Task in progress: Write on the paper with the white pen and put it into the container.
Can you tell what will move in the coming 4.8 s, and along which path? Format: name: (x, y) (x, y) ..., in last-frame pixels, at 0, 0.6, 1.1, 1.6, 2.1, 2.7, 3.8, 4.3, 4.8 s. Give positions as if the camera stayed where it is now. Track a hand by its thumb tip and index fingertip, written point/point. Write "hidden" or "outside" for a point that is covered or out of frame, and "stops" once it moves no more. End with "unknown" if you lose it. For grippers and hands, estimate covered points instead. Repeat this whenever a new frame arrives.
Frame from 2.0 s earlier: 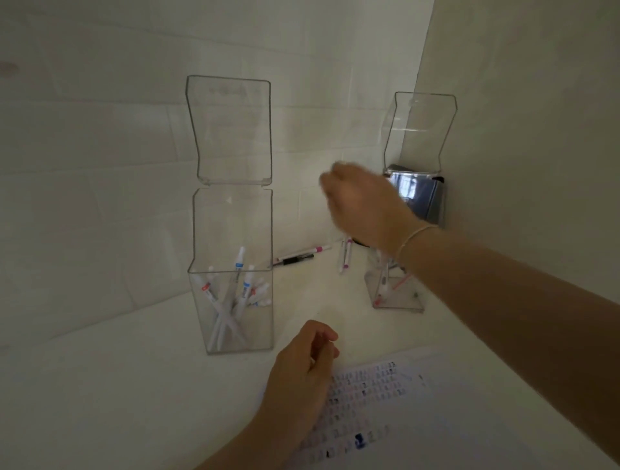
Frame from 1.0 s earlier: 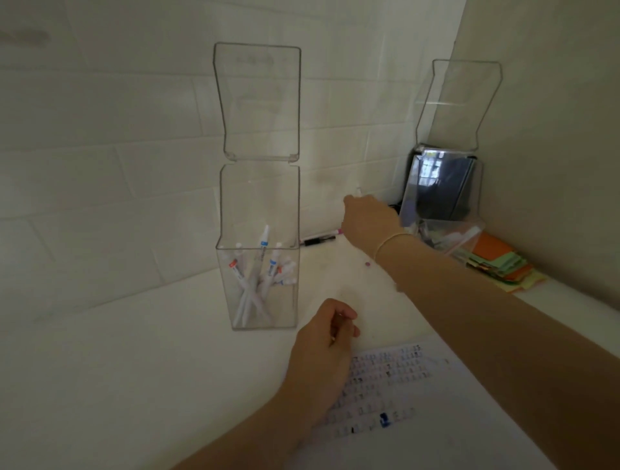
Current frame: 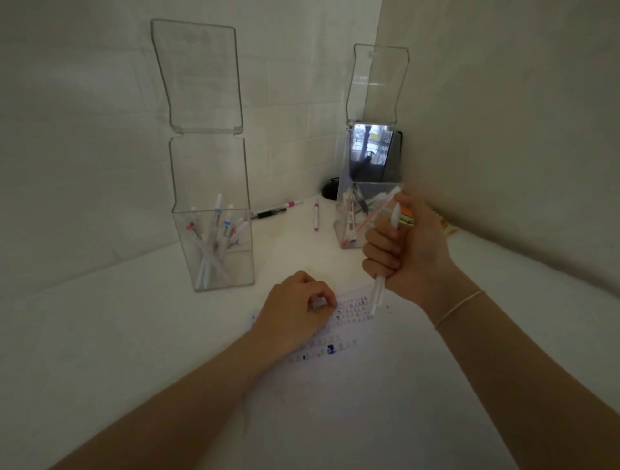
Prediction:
white pen with blue label: (385, 260) (357, 254) (377, 252) (398, 249) (407, 288) (403, 287) (378, 250) (354, 232) (202, 164)
left hand: (335, 305)/(337, 305) (328, 282)/(327, 267) (334, 266)/(341, 262) (347, 318)/(353, 307) (347, 316)/(350, 304) (345, 315)/(351, 304) (350, 286)/(345, 292) (334, 272)/(336, 279) (331, 291)/(331, 297)
right hand: (392, 198)/(400, 236) (346, 238)/(341, 222) (326, 255)/(312, 258) (361, 240)/(352, 248) (371, 295)/(378, 309) (370, 295)/(380, 310) (408, 196)/(380, 239) (348, 198)/(343, 233) (190, 139)/(198, 100)

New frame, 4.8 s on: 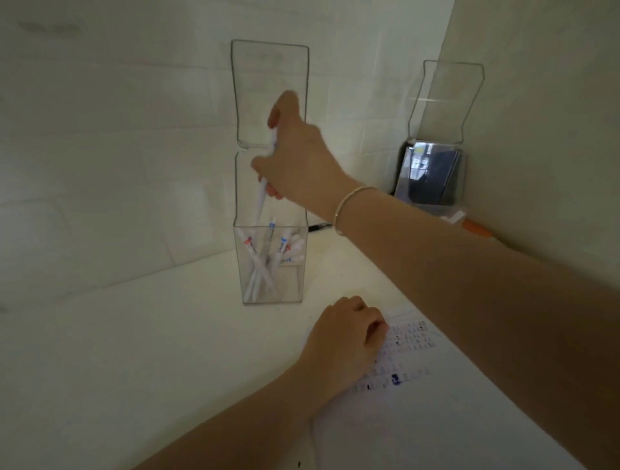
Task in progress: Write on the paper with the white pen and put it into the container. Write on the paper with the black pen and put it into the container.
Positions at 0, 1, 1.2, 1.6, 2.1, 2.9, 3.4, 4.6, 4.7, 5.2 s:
white pen with blue label: (266, 179) (259, 243) stops
black pen with clear barrel: (318, 228) hidden hidden hidden (333, 214) (458, 188) (478, 329) (485, 340) (502, 347) (487, 348)
black pen cap: hidden hidden hidden hidden hidden (358, 275) (371, 317) (372, 323) (377, 314) (404, 336)
left hand: (385, 318)/(382, 325) (373, 304)/(379, 315) (355, 289)/(365, 293) (334, 285)/(353, 281) (353, 300)/(354, 274) (369, 274)/(353, 302) (396, 345)/(358, 327) (397, 345)/(360, 336) (390, 320)/(365, 329) (416, 345)/(413, 344)
right hand: (257, 154)/(267, 116) (319, 238)/(314, 229) (319, 235)/(316, 226) (317, 230)/(313, 219) (322, 199)/(332, 202) (418, 179)/(428, 194) (420, 318)/(435, 340) (442, 340)/(456, 361) (442, 325)/(458, 354) (450, 311)/(454, 340)

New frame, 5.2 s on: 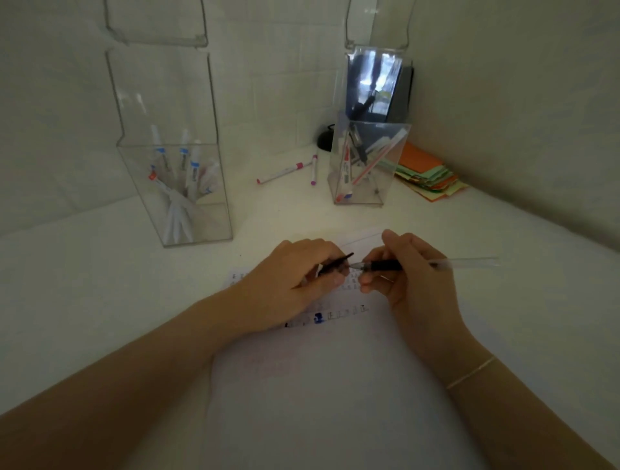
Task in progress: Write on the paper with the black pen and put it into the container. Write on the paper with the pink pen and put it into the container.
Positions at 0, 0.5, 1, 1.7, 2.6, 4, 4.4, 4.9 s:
black pen with clear barrel: (412, 265) (385, 262) (318, 212) (375, 101) hidden hidden hidden hidden
pink and white pen: (315, 170) (315, 170) (315, 170) (315, 170) hidden (336, 171) (351, 190) (354, 191)
left hand: (346, 271)/(346, 272) (344, 256)/(354, 267) (316, 212)/(325, 218) (306, 247)/(306, 215) (304, 248)/(306, 216) (304, 189)/(303, 233) (320, 199)/(285, 247) (319, 211)/(308, 244)
right hand: (382, 233)/(382, 261) (376, 230)/(349, 258) (333, 237)/(315, 195) (366, 110)/(374, 107) (300, 175)/(298, 167) (286, 182)/(286, 203) (306, 194)/(294, 220) (301, 197)/(302, 219)

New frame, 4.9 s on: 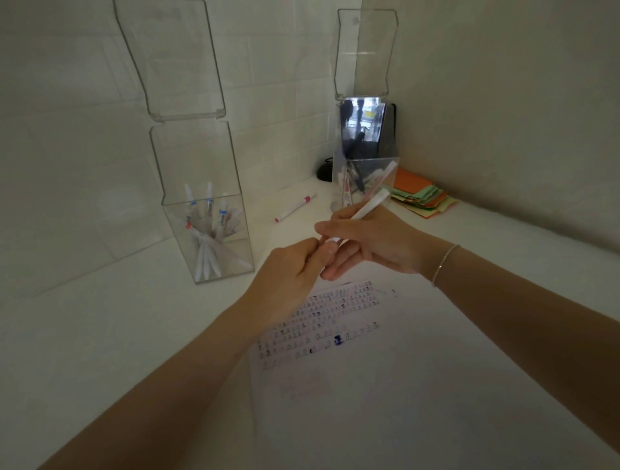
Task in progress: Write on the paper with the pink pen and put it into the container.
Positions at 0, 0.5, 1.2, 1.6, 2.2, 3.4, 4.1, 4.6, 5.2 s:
pink and white pen: (356, 218) (435, 269) (420, 281) (421, 280) (401, 286) outside hidden hidden hidden
pink and white pen: (294, 208) (294, 208) (294, 208) (294, 208) (294, 208) (294, 208) (294, 208) (294, 208) (286, 218)
left hand: (331, 241)/(325, 270) (363, 308)/(362, 284) (364, 312)/(362, 285) (356, 301)/(360, 280) (361, 292)/(370, 264) outside outside (414, 261)/(422, 250) (312, 266)/(321, 261)
right hand: (315, 231)/(317, 249) (380, 270)/(391, 283) (393, 292)/(400, 305) (393, 285)/(403, 301) (389, 266)/(388, 282) outside outside (410, 189)/(387, 183) (280, 213)/(286, 206)

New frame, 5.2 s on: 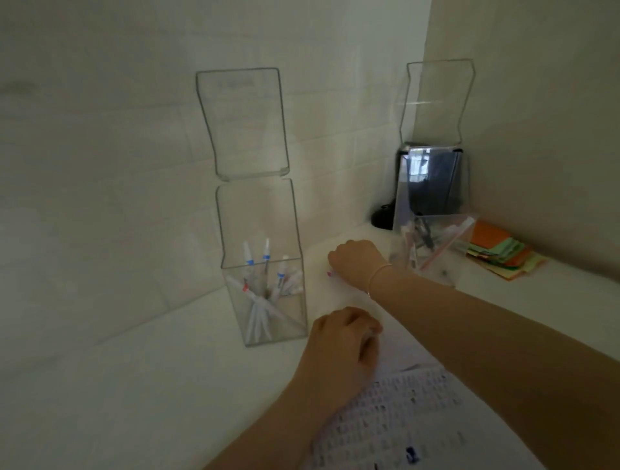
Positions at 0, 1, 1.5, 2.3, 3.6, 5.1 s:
pink and white pen: (339, 268) (527, 292) (508, 369) (506, 369) (465, 365) outside
left hand: (373, 336)/(383, 329) (429, 335)/(408, 373) (431, 382)/(442, 384) (432, 385)/(437, 380) (422, 359)/(437, 352) outside
right hand: (333, 265)/(339, 257) (469, 293)/(459, 307) (468, 370)/(480, 396) (467, 375)/(476, 394) (475, 352)/(450, 357) outside

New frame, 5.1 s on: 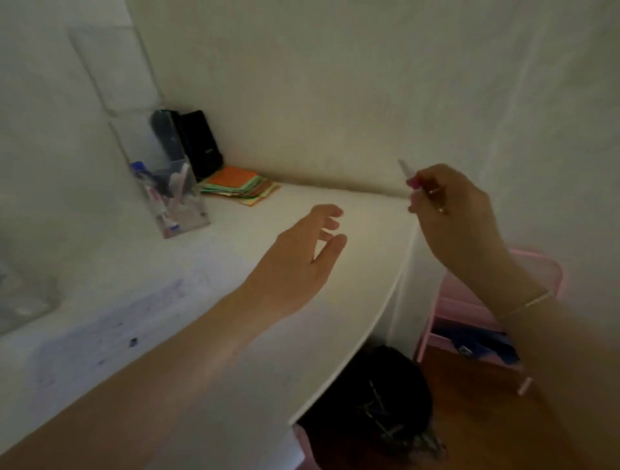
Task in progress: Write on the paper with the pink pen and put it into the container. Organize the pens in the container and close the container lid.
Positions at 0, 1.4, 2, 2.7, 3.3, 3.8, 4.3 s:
clear container with hinged lid: (163, 167) (163, 167) (166, 171) (173, 172) (169, 171) (175, 172) (163, 169)
left hand: (341, 233)/(345, 211) (223, 195)/(226, 191) (176, 176)/(146, 156) (174, 184)/(144, 153) (167, 174)/(142, 149) (176, 186)/(133, 148) (166, 192)/(142, 155)
right hand: (415, 191)/(406, 182) (181, 120)/(167, 121) (157, 164)/(168, 167) (160, 195)/(160, 193) (154, 168)/(160, 171) (153, 27)/(169, 69) (135, 99)/(126, 65)

